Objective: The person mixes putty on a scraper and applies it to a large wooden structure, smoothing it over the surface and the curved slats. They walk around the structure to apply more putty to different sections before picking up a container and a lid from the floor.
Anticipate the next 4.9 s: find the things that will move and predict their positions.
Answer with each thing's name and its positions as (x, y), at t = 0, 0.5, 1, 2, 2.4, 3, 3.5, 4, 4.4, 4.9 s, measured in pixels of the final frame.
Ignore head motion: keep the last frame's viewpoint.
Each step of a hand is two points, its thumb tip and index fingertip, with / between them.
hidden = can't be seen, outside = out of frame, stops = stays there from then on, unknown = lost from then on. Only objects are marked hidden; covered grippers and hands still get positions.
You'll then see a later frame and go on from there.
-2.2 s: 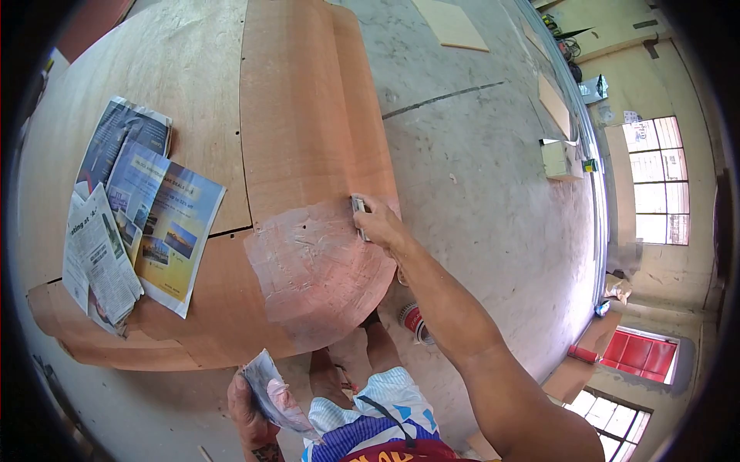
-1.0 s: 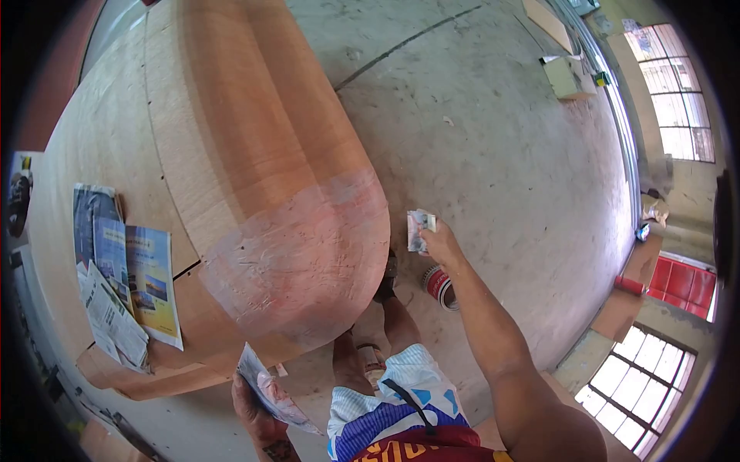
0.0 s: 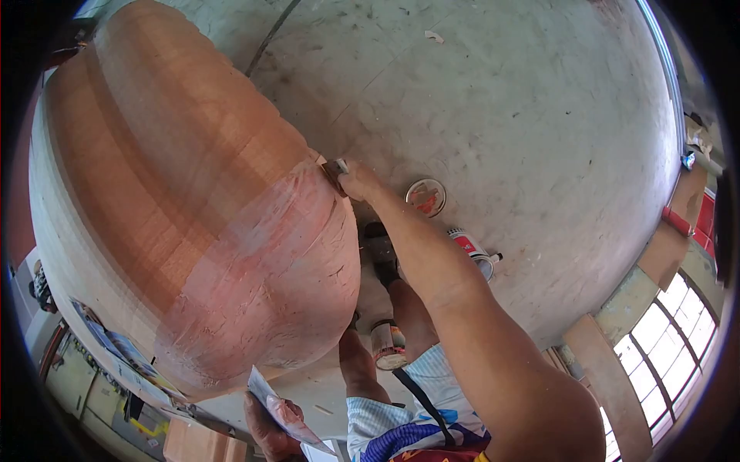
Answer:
wide metal scraper: (280, 410) (278, 417) (268, 441) (248, 460) outside outside outside outside outside (196, 382)
small metal scraper with pale handle: (334, 173) (331, 186) (318, 211) (228, 304) (199, 357) outside outside outside outside (416, 321)
left hand: (234, 392)/(259, 396) (233, 404)/(257, 407) (229, 431)/(242, 424) (218, 452)/(232, 453) (212, 461)/(216, 450) (187, 460)/(183, 455) outside outside outside (176, 400)/(174, 384)
right hand: (340, 176)/(333, 164) (339, 198)/(326, 174) (322, 225)/(310, 195) (232, 319)/(223, 287) (210, 370)/(190, 342) outside outside outside outside (431, 333)/(415, 300)

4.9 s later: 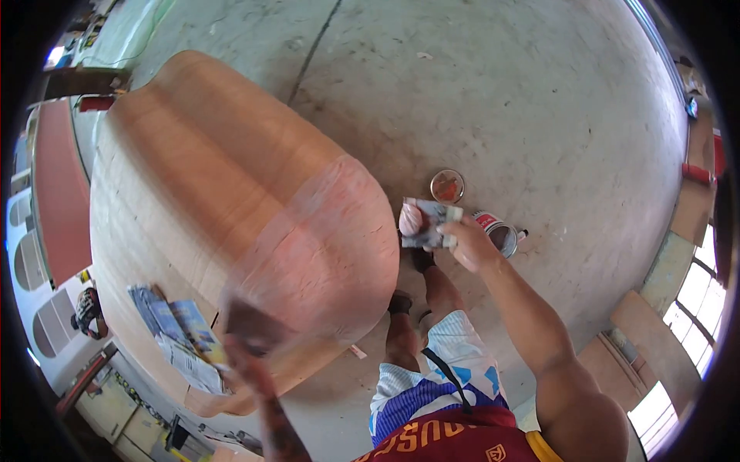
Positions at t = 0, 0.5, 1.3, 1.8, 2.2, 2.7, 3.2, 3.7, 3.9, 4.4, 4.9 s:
wide metal scraper: (254, 327) (197, 310) (195, 320) (199, 313) (204, 310) (207, 307) (201, 313) (198, 317) (199, 315) (206, 315) (229, 380)
small metal scraper with pale handle: (429, 223) (397, 181) (382, 171) (374, 173) (371, 183) (344, 221) (387, 186) (375, 174) (372, 174) (357, 190) (313, 241)
left hand: (232, 340)/(233, 331) (196, 317)/(201, 310) (197, 327)/(192, 319) (199, 321)/(196, 313) (197, 321)/(200, 314) (196, 316)/(203, 313) (197, 324)/(198, 315) (201, 326)/(193, 320) (201, 324)/(194, 318) (199, 326)/(205, 319) (214, 385)/(212, 369)
right hand: (441, 229)/(426, 209) (401, 177)/(395, 179) (383, 169)/(380, 172) (380, 176)/(368, 171) (374, 186)/(367, 174) (344, 232)/(344, 207) (390, 186)/(390, 180) (377, 175)/(375, 173) (375, 177)/(368, 170) (358, 201)/(355, 181) (317, 253)/(313, 228)

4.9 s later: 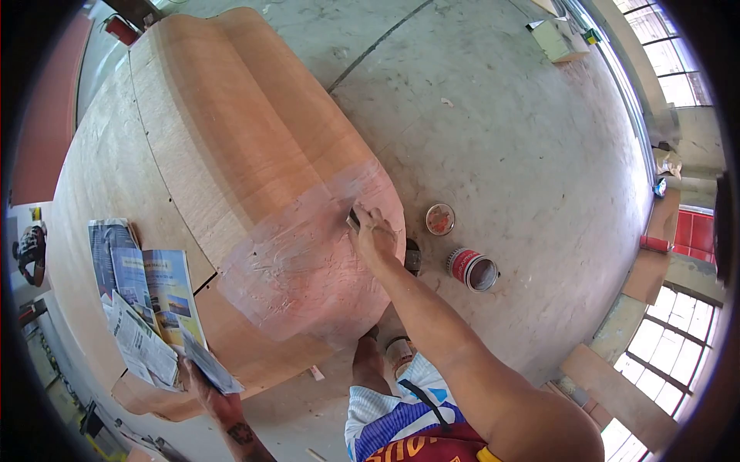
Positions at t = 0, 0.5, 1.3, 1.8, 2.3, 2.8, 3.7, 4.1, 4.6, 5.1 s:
wide metal scraper: (209, 365) (292, 337) (388, 302) (367, 314) (324, 363) (325, 364) (327, 374) (327, 376) (293, 360) (276, 402)
small metal scraper with pale handle: (354, 218) (362, 278) (421, 279) (398, 180) (346, 214) (383, 224) (331, 206) (315, 220) (330, 391) (323, 398)
left hand: (187, 368)/(188, 347) (252, 345)/(269, 328) (354, 294)/(372, 281) (332, 311)/(348, 298) (290, 360)/(305, 346) (287, 359)/(302, 344) (290, 373)/(306, 357) (289, 378)/(306, 359) (263, 367)/(276, 347) (245, 405)/(256, 388)
right hand: (355, 232)/(358, 206) (374, 289)/(357, 260) (430, 286)/(421, 264) (399, 186)/(396, 171) (346, 227)/(352, 204) (388, 226)/(379, 223) (332, 216)/(332, 201) (320, 224)/(310, 213) (354, 403)/(324, 401) (343, 398)/(311, 392)

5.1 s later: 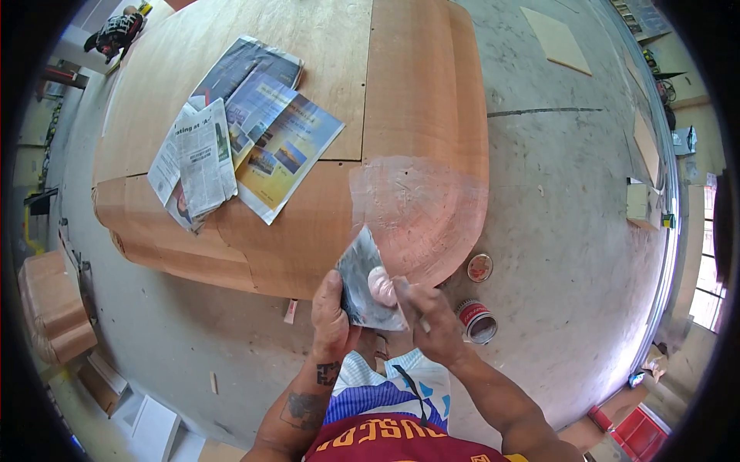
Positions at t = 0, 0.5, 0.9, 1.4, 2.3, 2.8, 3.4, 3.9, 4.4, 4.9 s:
wide metal scraper: (368, 284) (399, 294) (379, 331) (353, 333) (329, 331) (319, 331) (341, 336) (415, 284) (459, 290) (480, 276)
small metal scraper with pale handle: (408, 306) (428, 314) (417, 200) (403, 192) (370, 181) (353, 188) (422, 199) (479, 271) (488, 284) (543, 296)
left hand: (330, 270)/(357, 262) (388, 309)/(386, 296) (366, 332)/(365, 333) (337, 334)/(340, 336) (315, 329)/(319, 333) (304, 329)/(309, 332) (325, 337)/(330, 338) (382, 288)/(401, 280) (431, 285)/(447, 275) (457, 264)/(468, 256)
right hand: (416, 317)/(413, 291) (435, 325)/(431, 294) (429, 217)/(414, 185) (414, 203)/(399, 184) (384, 193)/(359, 182) (367, 193)/(351, 187) (440, 215)/(418, 212) (483, 289)/(476, 267) (486, 311)/(490, 298) (555, 289)/(539, 270)

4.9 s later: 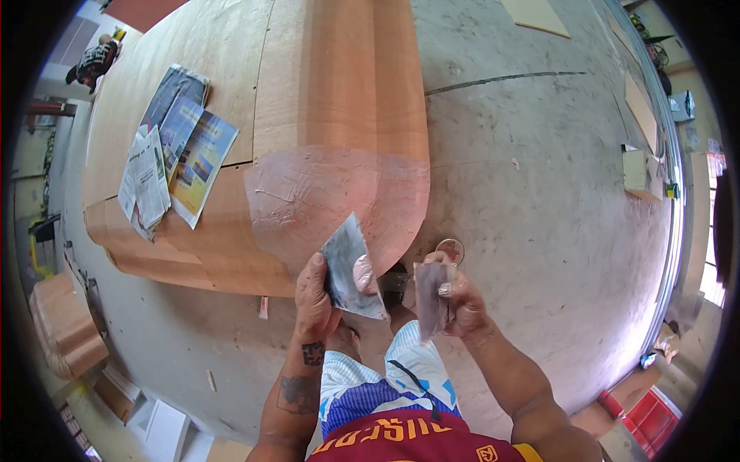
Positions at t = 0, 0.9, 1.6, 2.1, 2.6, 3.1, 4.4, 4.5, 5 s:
wide metal scraper: (351, 270) (397, 288) (317, 267) (292, 299) (213, 208) (222, 176) stops
small metal scraper with pale handle: (430, 298) (422, 305) (394, 310) (329, 304) (378, 254) (375, 235) (349, 164) (341, 162) (269, 172)
left hand: (315, 257)/(338, 247) (363, 273)/(375, 281) (280, 270)/(298, 266) (279, 309)/(285, 299) (185, 199)/(197, 208) (198, 170)/(210, 176) stops
right hand: (447, 289)/(428, 263) (412, 273)/(393, 276) (405, 311)/(407, 296) (335, 304)/(334, 288) (389, 259)/(394, 239) (380, 243)/(384, 220) (342, 170)/(354, 156) (334, 170)/(349, 152) (260, 186)/(278, 161)

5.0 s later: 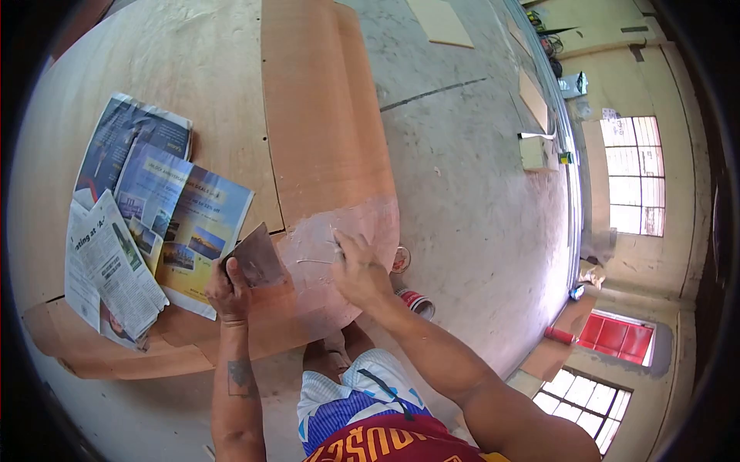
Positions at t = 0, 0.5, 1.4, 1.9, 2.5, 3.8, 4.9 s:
wide metal scraper: (256, 259) (258, 257) (259, 259) (256, 262) (290, 336) (310, 400) (371, 357)
small metal scraper with pale handle: (339, 244) (347, 224) (344, 251) (376, 261) (320, 379) (339, 273) (416, 293)
left hand: (231, 258)/(232, 261) (232, 259)/(232, 264) (235, 259)/(234, 264) (235, 265)/(232, 269) (259, 345)/(281, 338) (283, 408)/(293, 394) (350, 368)/(353, 351)
right hand: (336, 260)/(343, 231) (344, 234)/(351, 213) (342, 264)/(360, 234) (377, 266)/(363, 244) (348, 388)/(327, 402) (360, 289)/(335, 290) (425, 300)/(411, 287)

